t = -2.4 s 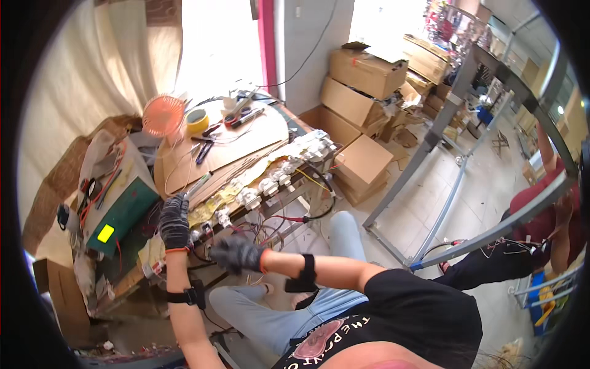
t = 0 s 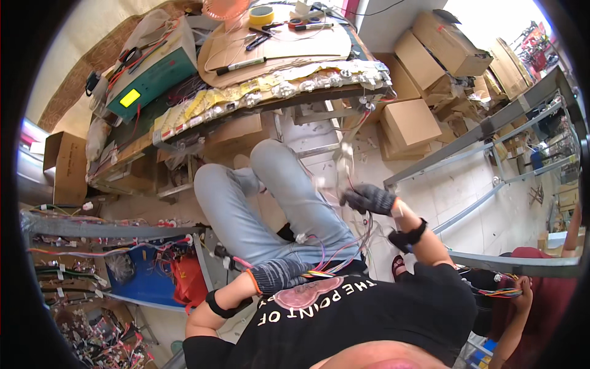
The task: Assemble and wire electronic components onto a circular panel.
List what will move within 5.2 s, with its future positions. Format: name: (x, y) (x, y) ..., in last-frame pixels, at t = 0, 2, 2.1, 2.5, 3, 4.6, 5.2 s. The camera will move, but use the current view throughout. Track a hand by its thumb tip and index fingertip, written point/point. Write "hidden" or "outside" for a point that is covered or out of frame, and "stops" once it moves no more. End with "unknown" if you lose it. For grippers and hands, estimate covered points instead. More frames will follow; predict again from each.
multicolored wire harness: hidden hidden hidden hidden hidden (287, 209) (284, 225)
right hand: (349, 183)/(347, 190) (317, 148)/(311, 137) (317, 148)/(311, 137) (311, 144)/(303, 136) (310, 136)/(304, 131) (288, 137)/(289, 138) (436, 151)/(422, 146)

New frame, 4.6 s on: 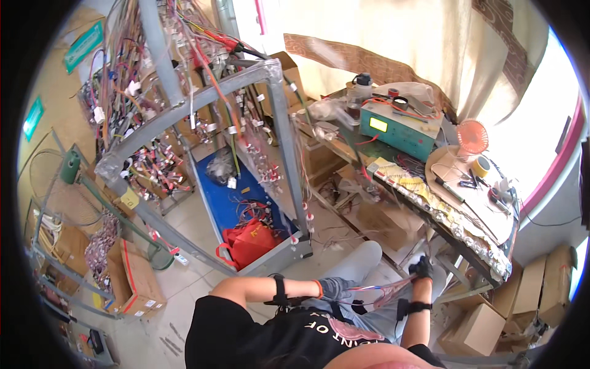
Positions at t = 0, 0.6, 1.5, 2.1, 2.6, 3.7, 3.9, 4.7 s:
multicolored wire harness: (373, 290) (360, 295) (330, 291) (336, 259) (337, 253) (356, 240) (358, 240) (360, 231)
left hand: (352, 299)/(357, 288) (326, 278)/(323, 272) (320, 260)/(333, 241) (323, 243)/(334, 223) (322, 237)/(330, 219) (353, 234)/(355, 218) (358, 233)/(361, 217) (353, 227)/(357, 216)
right hand: (421, 254)/(421, 256) (479, 350)/(476, 340) (391, 251)/(398, 244) (379, 188)/(377, 188) (376, 183)/(373, 184) (388, 192)/(381, 191) (388, 189)/(385, 192) (389, 190)/(387, 193)

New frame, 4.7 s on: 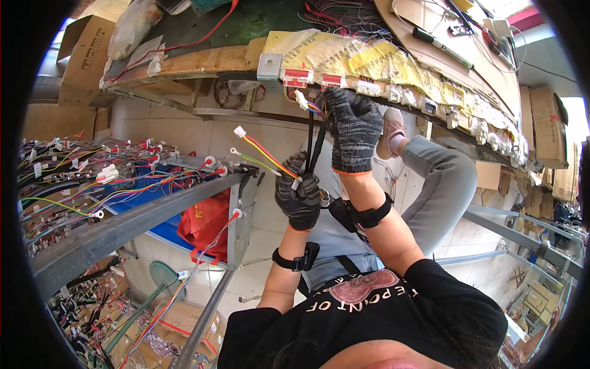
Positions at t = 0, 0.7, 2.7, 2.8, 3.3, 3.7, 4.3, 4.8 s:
multicolored wire harness: (323, 196) (329, 206) (365, 196) (369, 195) (380, 209) (386, 206) (383, 199) (436, 248)
left hand: (304, 177)/(298, 157) (304, 170)/(297, 151) (351, 170)/(362, 154) (350, 169)/(362, 153) (360, 152)/(367, 129) (378, 169)/(368, 140) (394, 233)/(399, 215) (422, 261)/(425, 247)
right hand: (332, 92)/(330, 97) (332, 108)/(332, 102) (382, 109)/(365, 108) (382, 107)/(364, 106) (409, 134)/(394, 132) (416, 120)/(403, 122) (426, 124)/(419, 122) (438, 287)/(427, 267)

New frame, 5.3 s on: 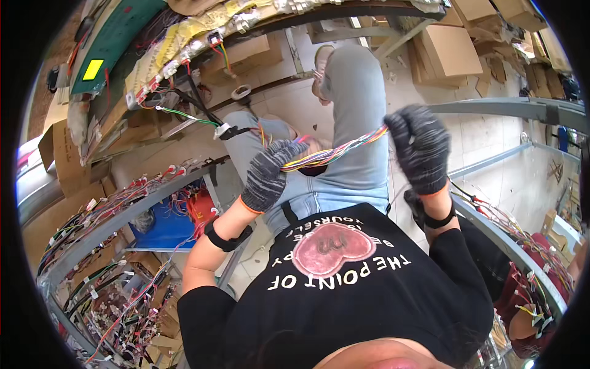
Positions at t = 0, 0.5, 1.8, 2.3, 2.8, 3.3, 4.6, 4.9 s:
multicolored wire harness: (323, 155) (315, 154) (297, 137) (299, 127) (305, 105) (322, 101) (329, 58) (281, 90)
left hand: (293, 167)/(309, 151) (288, 150)/(304, 130) (260, 140)/(256, 134) (322, 131)/(318, 125) (326, 115)/(319, 90) (318, 97)/(307, 80) (321, 42)/(302, 20) (374, 119)/(352, 93)
right hand: (385, 132)/(383, 125) (308, 51)/(300, 54) (394, 97)/(381, 91) (294, 180)/(291, 172) (328, 91)/(320, 70) (341, 43)/(324, 44) (412, 88)/(403, 81) (348, 142)/(341, 131)

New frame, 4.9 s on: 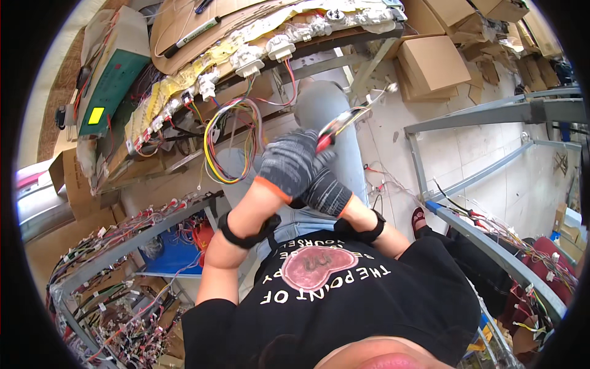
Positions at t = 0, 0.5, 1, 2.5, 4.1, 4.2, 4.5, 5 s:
multicolored wire harness: (244, 138) (249, 137) (243, 125) (259, 131) (271, 125) stops
left hand: (332, 154)/(310, 131) (323, 145)/(315, 136) (318, 101)/(316, 88) (377, 143)/(381, 127) (359, 125)/(370, 110) (361, 124)/(371, 109) (357, 123)/(365, 106) (355, 122)/(358, 102)
right hand: (312, 178)/(306, 168) (326, 116)/(332, 105) (317, 51)/(326, 47) (373, 163)/(366, 151) (401, 34)/(409, 34) (400, 33)/(409, 34) (398, 32)/(407, 33) (382, 71)/(385, 66)

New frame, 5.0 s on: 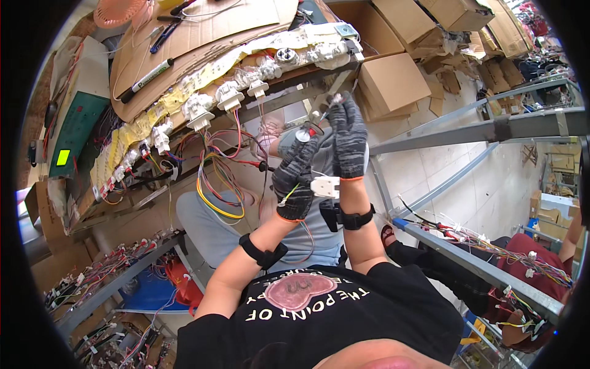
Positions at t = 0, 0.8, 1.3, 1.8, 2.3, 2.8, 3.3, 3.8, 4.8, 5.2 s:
left hand: (311, 163)/(313, 144) (297, 172)/(314, 165) (299, 167)/(316, 162) (302, 157)/(315, 153) (305, 141)/(315, 132) (295, 134)/(296, 122) (296, 145)/(290, 135) (294, 155)/(289, 125) (295, 120)/(293, 106) (297, 121)/(296, 110)
right hand: (337, 109)/(340, 101) (340, 71)/(334, 73) (341, 69)/(334, 69) (340, 70)/(334, 74) (321, 75)/(315, 74) (324, 70)/(320, 71) (325, 67)/(322, 68) (327, 63)/(323, 68) (288, 96)/(280, 87) (286, 103)/(285, 89)

